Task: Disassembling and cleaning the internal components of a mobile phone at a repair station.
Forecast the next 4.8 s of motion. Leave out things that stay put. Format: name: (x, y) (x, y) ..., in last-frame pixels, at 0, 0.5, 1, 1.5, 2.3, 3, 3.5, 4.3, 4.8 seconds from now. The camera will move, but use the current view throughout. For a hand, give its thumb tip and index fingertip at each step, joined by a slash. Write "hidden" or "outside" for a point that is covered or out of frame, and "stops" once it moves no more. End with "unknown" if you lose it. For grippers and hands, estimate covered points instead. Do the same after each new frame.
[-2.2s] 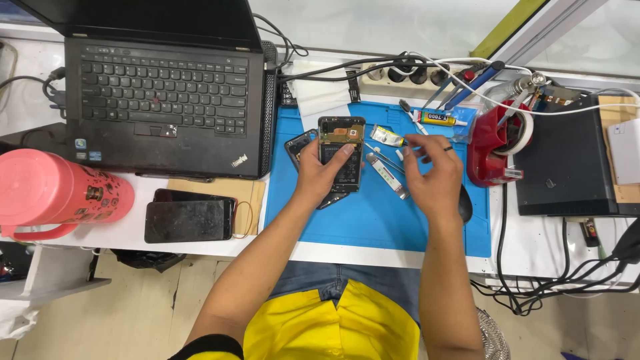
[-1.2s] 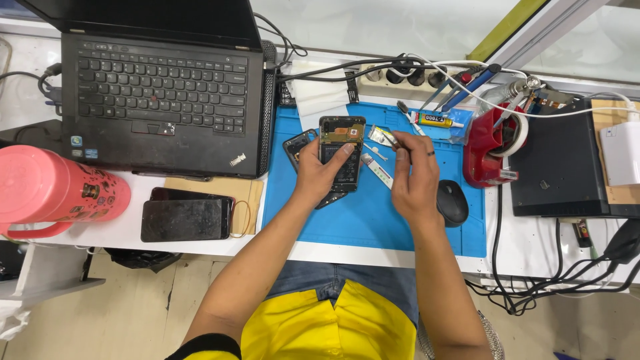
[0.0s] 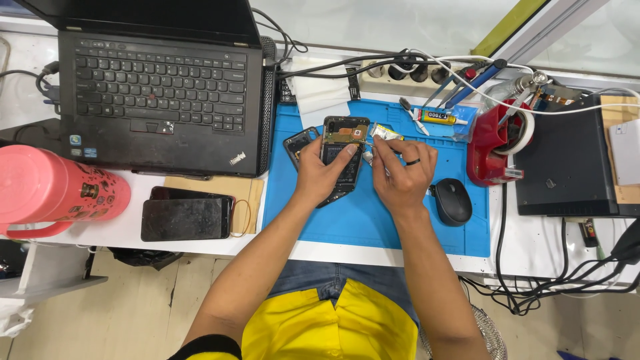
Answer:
metal tweezers: (377, 147) (376, 147) (380, 142) (378, 145) (388, 141) (396, 177) (405, 185) stops
small white toothbrush: (414, 117) (414, 117) (414, 117) (414, 117) (414, 117) (414, 117) (414, 116) (576, 54) hidden
black motherboard cover piece: (347, 122) (347, 123) (339, 118) (344, 119) (348, 121) (333, 113) stops
left hand: (354, 144)/(352, 140) (354, 145)/(353, 139) (356, 142)/(354, 145) (360, 145)/(356, 147) (359, 149)/(357, 152) (353, 137)/(351, 141) (352, 136)/(350, 141) (345, 138)/(345, 131) (343, 139)/(343, 131)
right hand: (378, 143)/(373, 137) (378, 144)/(373, 137) (394, 146)/(379, 135) (388, 147)/(377, 135) (404, 146)/(393, 132) (396, 178)/(398, 169) (423, 132)/(425, 125) (578, 80)/(586, 71) (570, 89)/(574, 84)

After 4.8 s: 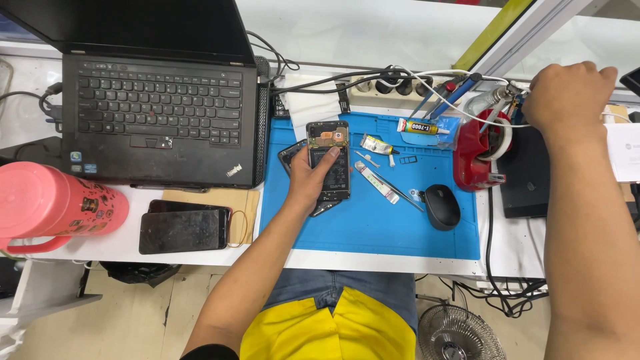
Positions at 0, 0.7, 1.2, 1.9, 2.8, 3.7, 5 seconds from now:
small white toothbrush: hidden hidden hidden (396, 131) (465, 249) hidden (373, 151)
left hand: (336, 150)/(336, 142) (340, 151)/(339, 144) (340, 152)/(341, 145) (349, 150)/(347, 154) (337, 152)/(337, 143) (335, 152)/(335, 143) (346, 154)/(344, 146)
right hand: (545, 99)/(549, 94) (539, 107)/(543, 104) (540, 110)/(542, 108) (404, 138)/(390, 136) (479, 243)/(467, 242) (481, 326)/(482, 329) (393, 153)/(377, 150)

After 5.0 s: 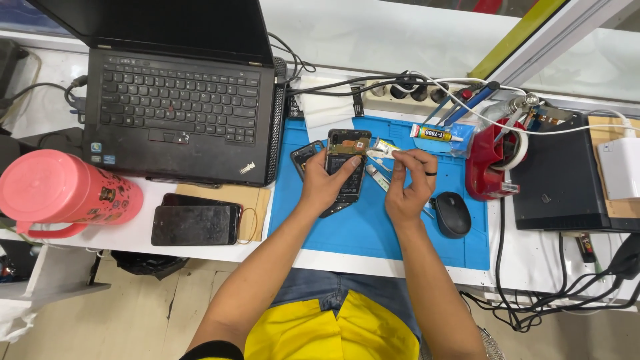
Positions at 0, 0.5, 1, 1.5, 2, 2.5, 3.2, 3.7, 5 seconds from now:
small white toothbrush: (385, 155) (378, 160) (380, 158) (379, 160) (374, 161) (379, 159) (373, 168) (379, 160) (376, 161)
left hand: (357, 156)/(355, 149) (357, 157)/(354, 148) (358, 158)/(354, 149) (358, 161)/(355, 150) (358, 160)/(355, 150) (358, 160)/(354, 149) (343, 141)/(347, 158) (340, 140)/(342, 162) (347, 153)/(353, 146)
right hand: (404, 158)/(388, 155) (395, 158)/(378, 156) (397, 157)/(380, 156) (399, 158)/(380, 156) (396, 159)/(378, 158) (401, 159)/(384, 158) (392, 170)/(377, 167) (397, 166)/(382, 162) (397, 160)/(378, 159)

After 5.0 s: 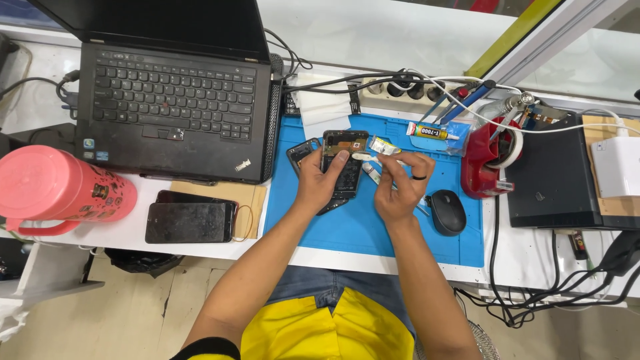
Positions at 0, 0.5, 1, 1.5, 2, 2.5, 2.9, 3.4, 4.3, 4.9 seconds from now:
opened smartphone with exposed internals: (344, 165) (345, 161) (351, 166) stops
small white toothbrush: (373, 159) (392, 153) (360, 161) (359, 161) (357, 161) (362, 159) (364, 159) (370, 159) (383, 154) (363, 159)
black motherboard cover piece: (346, 136) (348, 130) (356, 136) (359, 139) (361, 140) (361, 140) (362, 140) (365, 141) (353, 135) (360, 138)
left hand: (344, 151)/(350, 145) (333, 151)/(349, 142) (340, 155)/(352, 137) (341, 157)/(352, 136) (342, 157)/(352, 135) (344, 157)/(355, 135) (344, 156)/(357, 134) (346, 157)/(356, 135) stops
right hand: (394, 158)/(375, 157) (407, 163)/(395, 155) (381, 162)/(365, 159) (382, 160)/(364, 159) (383, 162)/(365, 160) (383, 160)/(366, 157) (382, 158)/(366, 156) (390, 158)/(374, 157) (401, 160)/(387, 157) (380, 159)/(364, 158)

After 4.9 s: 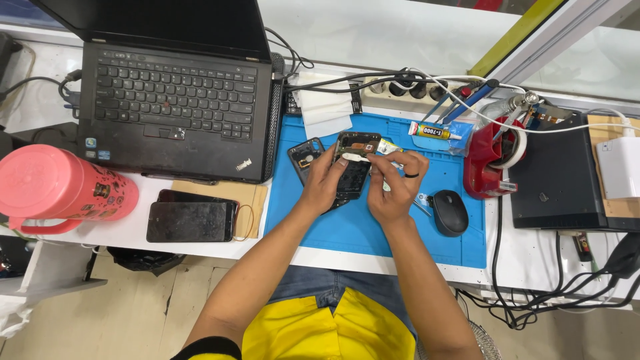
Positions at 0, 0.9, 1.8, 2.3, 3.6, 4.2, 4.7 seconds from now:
opened smartphone with exposed internals: (354, 166) (350, 163) (341, 162) (344, 161) (351, 178) (336, 166) (346, 174)
metal tweezers: (423, 210) (423, 210) (423, 210) (423, 210) hidden (396, 184) (389, 147)
small white toothbrush: (363, 159) (373, 156) (380, 179) (372, 199) stops
black motherboard cover piece: (360, 138) (353, 134) (340, 129) (344, 128) (353, 148) (333, 131) (349, 141)
left hand: (343, 155)/(351, 134) (346, 156)/(352, 140) (340, 152)/(347, 140) (344, 152)/(349, 141) (357, 162)/(364, 159) (339, 144)/(343, 147) (351, 154)/(354, 156)
right hand: (380, 159)/(364, 158) (392, 157)/(375, 157) (397, 181)/(390, 182) (380, 193)/(379, 191) (365, 152)/(363, 148) (404, 172)/(399, 166) (404, 157)/(394, 149)

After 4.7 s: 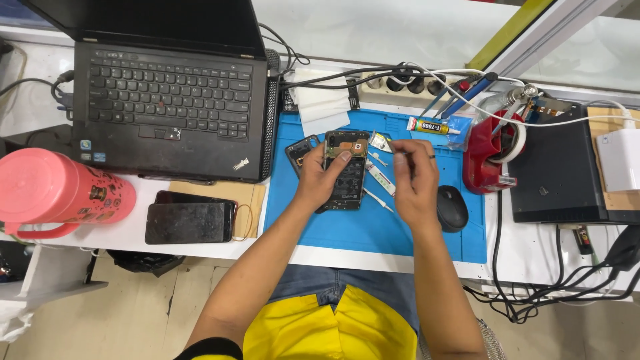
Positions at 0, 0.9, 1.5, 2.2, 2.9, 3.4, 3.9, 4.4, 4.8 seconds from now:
opened smartphone with exposed internals: (345, 170) (348, 172) (348, 171) (350, 174) (349, 175) (341, 168) (332, 160) (339, 166) (342, 168)
metal tweezers: (389, 143) (381, 150) (381, 148) (392, 160) (414, 158) (386, 153) (380, 157) (386, 162) (384, 161)
black motherboard cover piece: (348, 137) (352, 141) (352, 141) (356, 144) (373, 142) (376, 154) (372, 166) (366, 163) (360, 161)
left hand: (350, 150)/(353, 152) (351, 154)/(357, 149) (351, 154)/(357, 148) (355, 155)/(362, 151) (355, 156)/(361, 150) (345, 147)/(351, 147) (336, 137)/(340, 143) (344, 143)/(347, 147) (348, 147)/(351, 147)
right hand: (404, 153)/(394, 145) (391, 152)/(383, 147) (392, 153)/(385, 146) (375, 153)/(374, 142) (394, 145)/(398, 145) (387, 153)/(389, 149) (368, 165)/(371, 163) (394, 167)/(388, 161) (395, 170)/(392, 164)

